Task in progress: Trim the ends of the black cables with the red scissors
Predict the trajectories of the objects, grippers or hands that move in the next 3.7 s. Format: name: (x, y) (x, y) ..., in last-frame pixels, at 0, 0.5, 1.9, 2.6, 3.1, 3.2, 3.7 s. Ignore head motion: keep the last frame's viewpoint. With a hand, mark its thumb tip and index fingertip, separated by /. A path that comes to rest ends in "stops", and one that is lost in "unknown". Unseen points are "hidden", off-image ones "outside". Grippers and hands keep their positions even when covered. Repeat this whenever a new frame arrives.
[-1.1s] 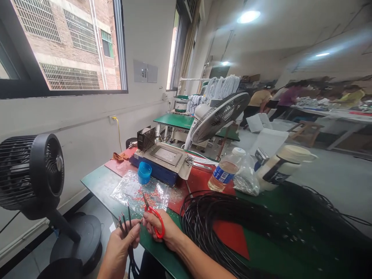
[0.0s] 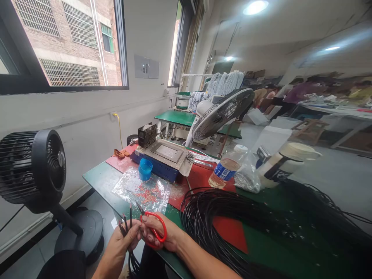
left hand: (140, 222)/(142, 234) (138, 223)/(139, 236) (139, 225)/(142, 229) (139, 229)/(143, 236) (135, 225)/(138, 227) (135, 225)/(138, 226) (137, 225)/(137, 223)
right hand: (142, 215)/(144, 235) (143, 219)/(142, 236) (142, 221)/(144, 235) (143, 227)/(145, 235) (138, 229)/(141, 233) (136, 231)/(141, 233) (138, 222)/(142, 227)

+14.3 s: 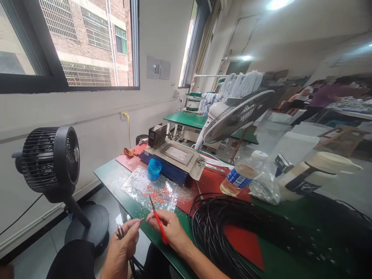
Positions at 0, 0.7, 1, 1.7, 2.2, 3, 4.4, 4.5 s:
red-handled scissors: (159, 222) (157, 229) (158, 227) (161, 220) (161, 225) (160, 227) (161, 219) (161, 219)
small bunch of black cables: (127, 250) (129, 238) (131, 235) (140, 248) (141, 250) (141, 251) (138, 247) (138, 248)
left hand: (139, 220)/(141, 222) (140, 209)/(140, 209) (143, 208)/(142, 209) (151, 225)/(151, 224) (149, 225)/(152, 234) (151, 227)/(152, 239) (148, 228)/(148, 227) (150, 228)/(149, 227)
right hand: (148, 221)/(147, 225) (148, 230)/(164, 234) (150, 227)/(166, 232) (152, 221)/(156, 233) (153, 218)/(154, 237) (151, 217)/(153, 239) (149, 224)/(151, 227) (149, 225)/(152, 226)

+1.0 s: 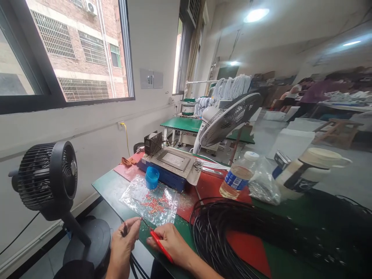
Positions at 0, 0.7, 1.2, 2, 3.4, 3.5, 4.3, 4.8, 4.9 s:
red-handled scissors: (157, 239) (159, 231) (159, 236) (159, 239) (159, 230) (160, 230) (154, 235) stops
small bunch of black cables: (129, 250) (140, 264) (140, 265) (139, 266) (137, 263) (138, 264) (132, 265) stops
left hand: (140, 219)/(140, 220) (149, 237)/(151, 236) (147, 237)/(151, 246) (149, 239)/(151, 252) (147, 241)/(147, 239) (148, 241)/(148, 240) (138, 238)/(141, 240) stops
right hand: (149, 240)/(166, 243) (150, 232)/(155, 245) (150, 229)/(153, 250) (149, 228)/(152, 252) (147, 236)/(150, 239) (147, 236)/(151, 239) (151, 239)/(155, 233) (154, 231)/(159, 236) (154, 233)/(161, 240)

